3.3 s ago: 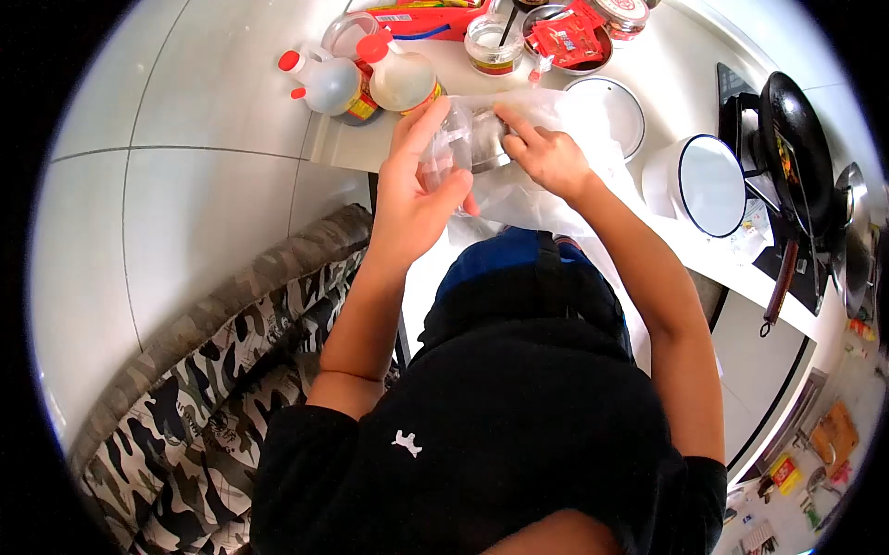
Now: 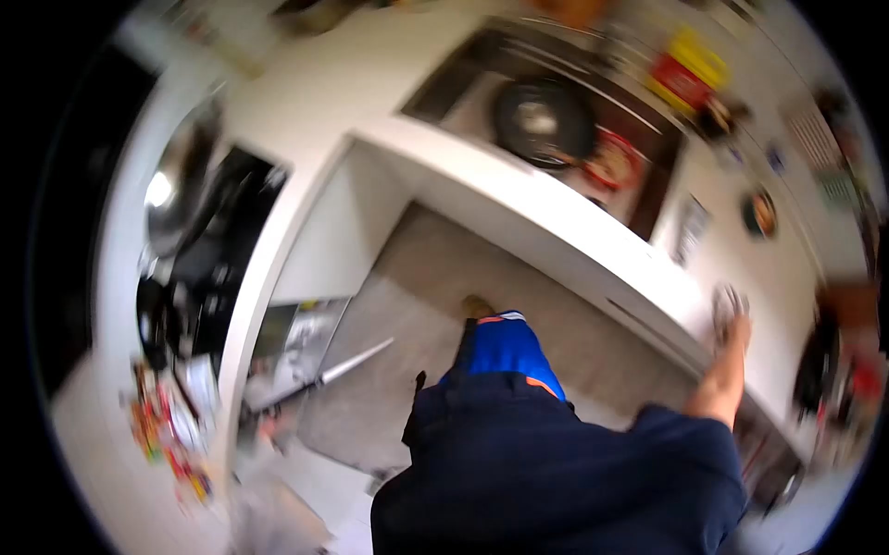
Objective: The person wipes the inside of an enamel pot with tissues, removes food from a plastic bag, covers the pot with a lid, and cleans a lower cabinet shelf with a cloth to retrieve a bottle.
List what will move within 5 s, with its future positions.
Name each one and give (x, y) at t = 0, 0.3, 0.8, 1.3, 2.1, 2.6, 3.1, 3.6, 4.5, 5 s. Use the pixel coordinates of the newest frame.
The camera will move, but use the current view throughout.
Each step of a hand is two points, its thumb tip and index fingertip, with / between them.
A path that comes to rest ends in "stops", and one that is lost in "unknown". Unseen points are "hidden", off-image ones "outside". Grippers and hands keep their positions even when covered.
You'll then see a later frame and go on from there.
clear plastic bag: (275, 516) (305, 537) outside outside (154, 505) (131, 458) (144, 445) (159, 439) stops
small steel bowl: (729, 305) (721, 303) (647, 363) hidden hidden hidden hidden hidden hidden hidden
left hand: outside outside outside outside (144, 544)/(137, 544) (143, 462)/(133, 445) (149, 447)/(142, 436) (153, 446)/(148, 434) (151, 455)/(144, 435) (148, 448)/(141, 433)
right hand: (740, 292)/(759, 293) (696, 246)/(711, 234) (498, 293)/(496, 260) (272, 509)/(264, 510) (122, 503)/(125, 503) (111, 461)/(107, 456) (138, 457)/(136, 450) (152, 440)/(148, 434) (166, 426)/(165, 434) (176, 426)/(177, 435)

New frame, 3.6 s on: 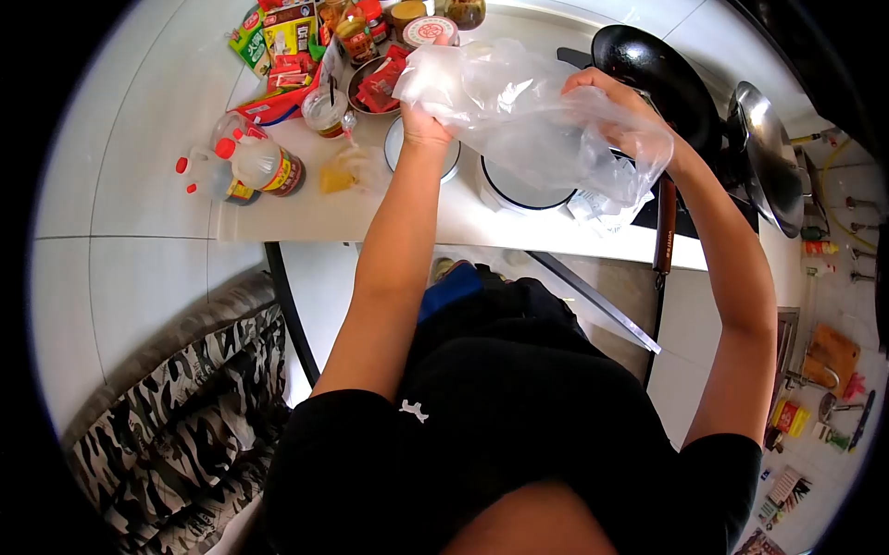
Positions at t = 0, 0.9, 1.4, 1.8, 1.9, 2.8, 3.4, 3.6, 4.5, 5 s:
clear plastic bag: (535, 118) (528, 129) (531, 132) (550, 131) (547, 131) (538, 129) (536, 116) (542, 109) (555, 104) (539, 80)
left hand: (414, 60)/(441, 40) (471, 81)/(481, 40) (506, 76)/(512, 41) (567, 41)/(571, 42) (565, 38)/(570, 43) (518, 112)/(519, 51) (517, 106)/(537, 80) (528, 92)/(548, 67) (543, 73)/(556, 54) (511, 43)/(517, 29)
right hand: (608, 139)/(571, 97) (589, 155)/(565, 149) (583, 178)/(553, 174) (572, 182)/(555, 160) (572, 182)/(558, 160) (577, 125)/(559, 127) (565, 144)/(556, 127) (571, 141)/(566, 111) (555, 119)/(560, 95) (526, 73)/(527, 47)

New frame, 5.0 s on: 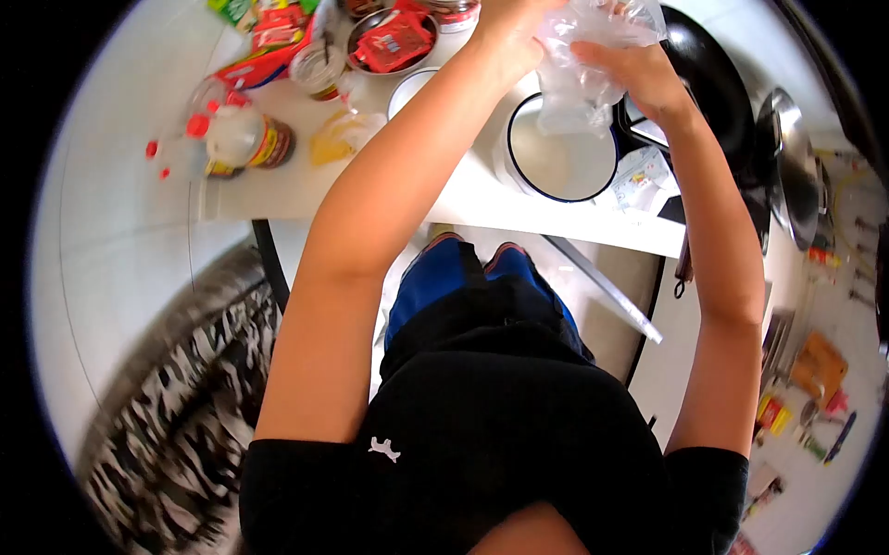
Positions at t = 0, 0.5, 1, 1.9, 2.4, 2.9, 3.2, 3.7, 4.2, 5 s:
clear plastic bag: (590, 58) (366, 255) (368, 409) (393, 361) (389, 362) (389, 362) (389, 362) (389, 362) hidden hidden
left hand: (560, 9)/outside (385, 406)/(313, 376) (482, 431)/(478, 434) (490, 424)/(480, 423) (481, 423)/(474, 427) (442, 432)/(427, 426) (473, 383)/(459, 358) (489, 252)/(482, 221) (533, 192)/(525, 165) (534, 190)/(526, 165)
right hand: (577, 48)/(578, 16) (407, 255)/(384, 234) (377, 405)/(369, 399) (399, 362)/(394, 353) (403, 386)/(384, 380) (419, 378)/(426, 379) (461, 361)/(432, 365) (608, 179)/(609, 165) (567, 149)/(565, 148) (564, 148)/(565, 149)

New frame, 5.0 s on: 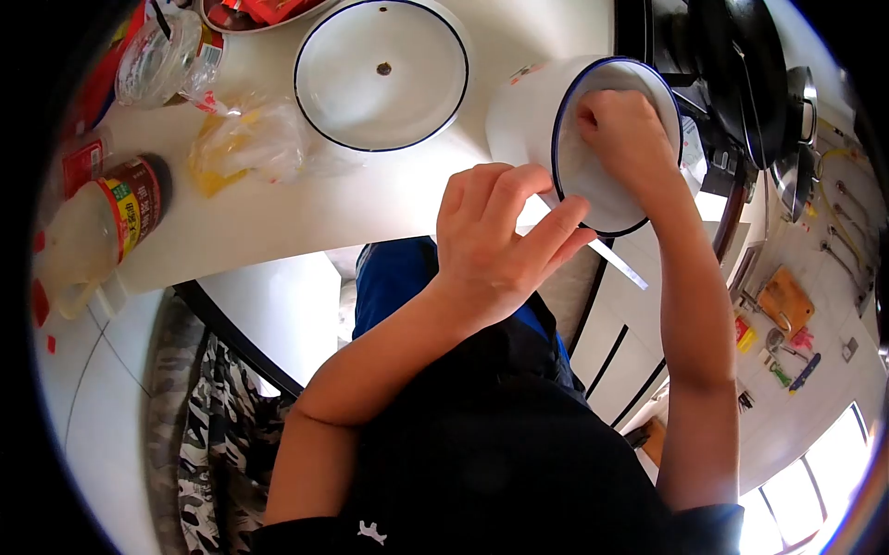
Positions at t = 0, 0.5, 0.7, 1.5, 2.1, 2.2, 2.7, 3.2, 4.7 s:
white enamel pot with blue rim: (590, 142) (600, 142) (605, 143) (617, 145) stops
white enamel lid with red knob: (383, 72) (383, 72) (383, 72) (386, 68) (393, 74) (380, 76) (380, 12) (694, 101) (671, 136)
left hand: (578, 228)/(579, 203) (567, 226)/(582, 200) (567, 227)/(582, 200) (431, 163)/(438, 126) (410, 153)/(402, 139) (354, 147)/(356, 122) (150, 75)/outside (620, 426)/(715, 448) (725, 234)/(696, 152)
right hand: (591, 119)/(590, 117) (572, 146)/(570, 146) (587, 139)/(585, 137) (581, 136)/(573, 131) (638, 166)/(641, 161) (645, 174)/(648, 167) (651, 178)/(656, 170) (656, 191)/(662, 174) (804, 180)/(796, 168)

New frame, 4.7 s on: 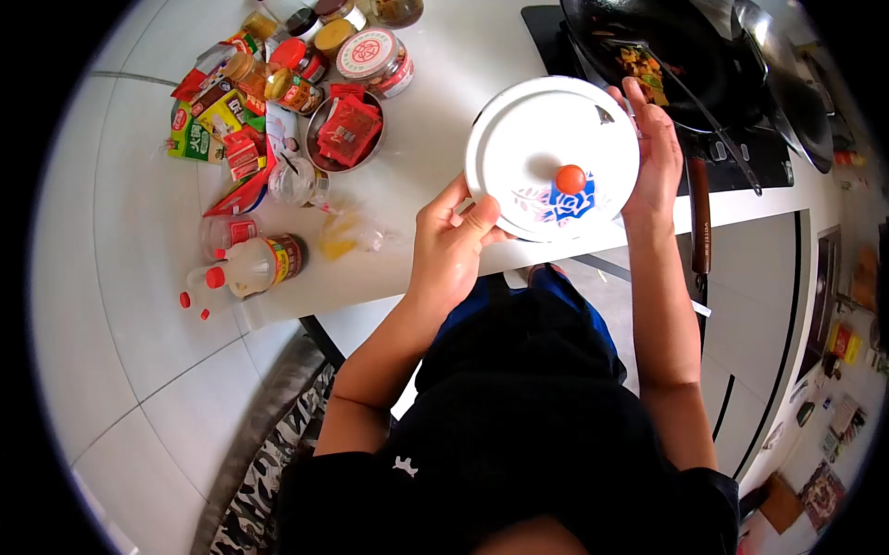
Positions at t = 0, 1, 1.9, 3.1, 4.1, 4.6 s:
white enamel lid with red knob: (553, 160) (540, 180) stops
left hand: (496, 195)/(499, 166) (491, 194)/(471, 158) (800, 374)/(809, 371) (841, 373)/(842, 365) (788, 381)/(785, 360) (570, 489)/(571, 481)
right hand: (657, 110)/(645, 109) (622, 141)/(615, 138) (841, 401)/(840, 397) (847, 360)/(841, 350) (816, 403)/(813, 382) (659, 415)/(658, 409)

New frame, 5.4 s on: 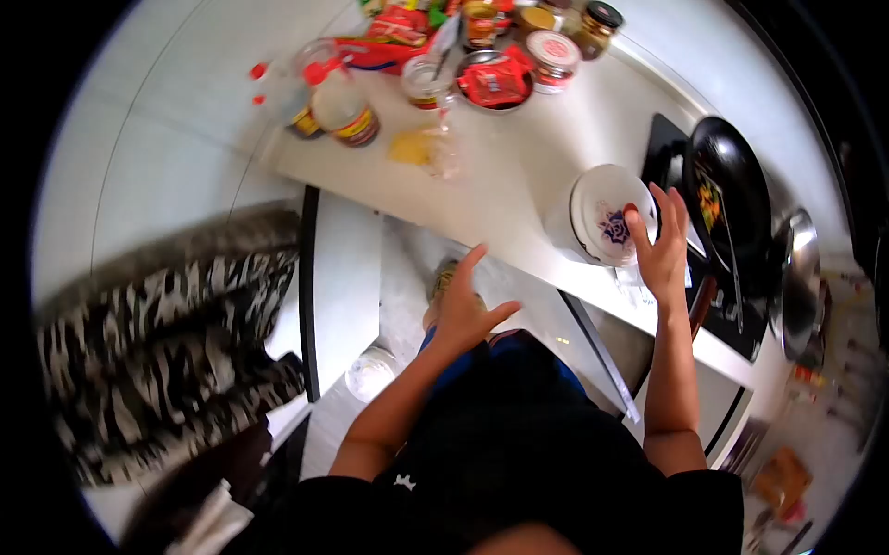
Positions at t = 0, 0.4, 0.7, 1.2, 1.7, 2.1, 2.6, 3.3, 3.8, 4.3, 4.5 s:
white enamel pot with blue rim: (590, 222) (599, 224) (594, 234) (580, 405) (660, 442) (647, 376) (610, 299) hidden hidden hidden hidden
white enamel lid with red knob: (614, 214) (612, 214) (607, 218) (605, 410) (671, 456) (659, 387) (622, 303) hidden hidden hidden hidden
left hand: (513, 306)/(480, 248) (580, 261)/(579, 165) (586, 261)/(580, 170) (572, 442)/(591, 367) (646, 459)/(683, 432) (642, 391)/(658, 370) (627, 289)/(618, 286) (637, 337)/(631, 320) (476, 438)/(481, 426) (422, 429)/(412, 424) (412, 414)/(410, 406)
right hand: (627, 216)/(652, 189) (647, 203)/(658, 207) (667, 222)/(634, 216) (646, 439)/(635, 387) (676, 477)/(689, 457) (668, 404)/(672, 391) (643, 309)/(645, 303) (628, 282)/(633, 274) (674, 402)/(675, 399) (584, 430)/(577, 428) (534, 414)/(533, 397)

